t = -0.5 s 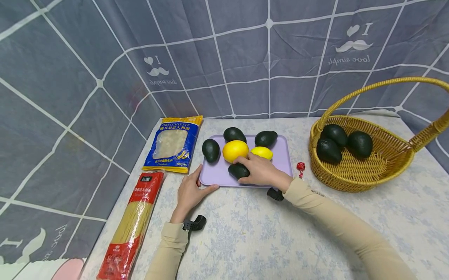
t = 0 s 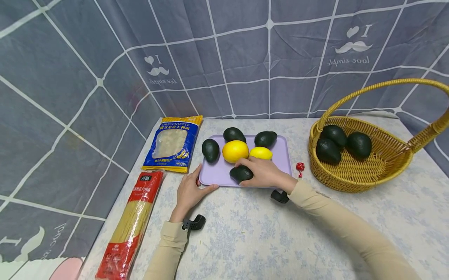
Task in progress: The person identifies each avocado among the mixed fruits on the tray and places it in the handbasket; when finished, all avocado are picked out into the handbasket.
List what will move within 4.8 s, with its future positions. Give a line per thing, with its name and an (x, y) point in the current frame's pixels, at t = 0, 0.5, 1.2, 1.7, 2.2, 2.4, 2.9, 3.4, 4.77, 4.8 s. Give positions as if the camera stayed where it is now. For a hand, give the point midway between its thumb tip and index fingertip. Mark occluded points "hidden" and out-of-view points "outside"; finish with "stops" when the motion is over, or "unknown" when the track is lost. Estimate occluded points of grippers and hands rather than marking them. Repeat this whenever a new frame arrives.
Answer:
dark green avocado: (242, 173) (245, 173) (250, 164) (272, 148) (306, 142) (320, 143) (350, 142) (359, 139) (352, 147) (352, 147)
right hand: (236, 176) (238, 175) (245, 164) (271, 148) (303, 142) (317, 142) (346, 139) (353, 136) (345, 148) (345, 148)

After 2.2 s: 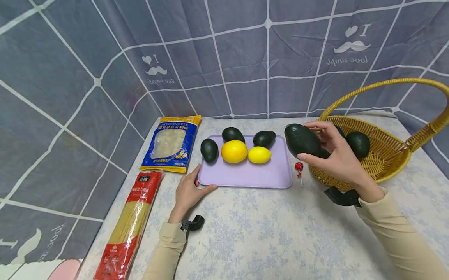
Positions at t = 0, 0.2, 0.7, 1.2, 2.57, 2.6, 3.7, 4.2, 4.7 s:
dark green avocado: (305, 142) (318, 143) (349, 141) (357, 138) (350, 146) (350, 146) (349, 149) stops
right hand: (302, 142) (316, 142) (344, 139) (351, 135) (343, 147) stops

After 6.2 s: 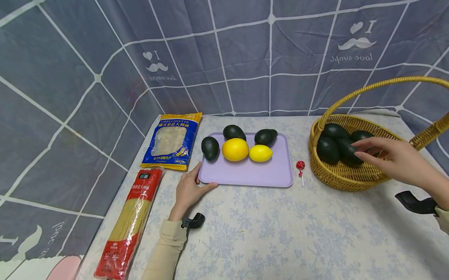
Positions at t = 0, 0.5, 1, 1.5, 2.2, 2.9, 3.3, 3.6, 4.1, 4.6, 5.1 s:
right hand: (354, 152) (329, 156) (298, 149) (278, 136) (272, 130) (266, 129) (264, 129) (262, 129) (262, 129) (263, 128) (266, 127)

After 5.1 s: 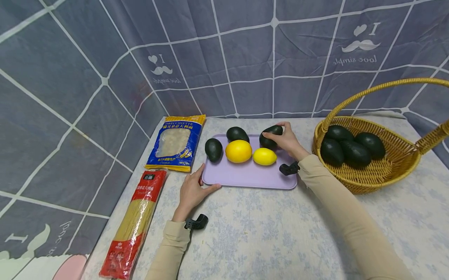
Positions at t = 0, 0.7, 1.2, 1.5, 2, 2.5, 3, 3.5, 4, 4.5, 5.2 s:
dark green avocado: (271, 137) (271, 133) (269, 138) (269, 142) (279, 146) (304, 148) (338, 153) (363, 151) (378, 147) (382, 145) (379, 153)
right hand: (270, 129) (269, 127) (265, 134) (266, 139) (278, 145) (303, 147) (338, 149) (362, 146) (377, 142) (381, 139) (375, 148)

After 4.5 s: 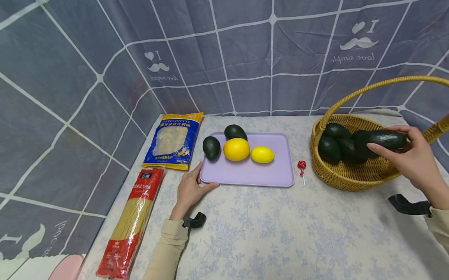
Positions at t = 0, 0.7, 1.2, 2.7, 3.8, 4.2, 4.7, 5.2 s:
dark green avocado: (380, 143) (377, 151) (379, 154) (352, 159) (347, 162) stops
right hand: (378, 137) (373, 146) (371, 152) (344, 158) (343, 157) (341, 155) (342, 155) (346, 155)

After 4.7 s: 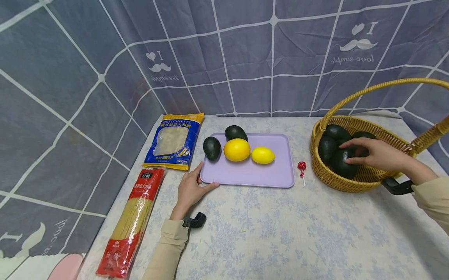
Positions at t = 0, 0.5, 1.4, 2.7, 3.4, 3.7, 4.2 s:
right hand: (342, 155) (346, 156) (342, 153) (264, 135) (245, 130) (240, 130) (236, 126)

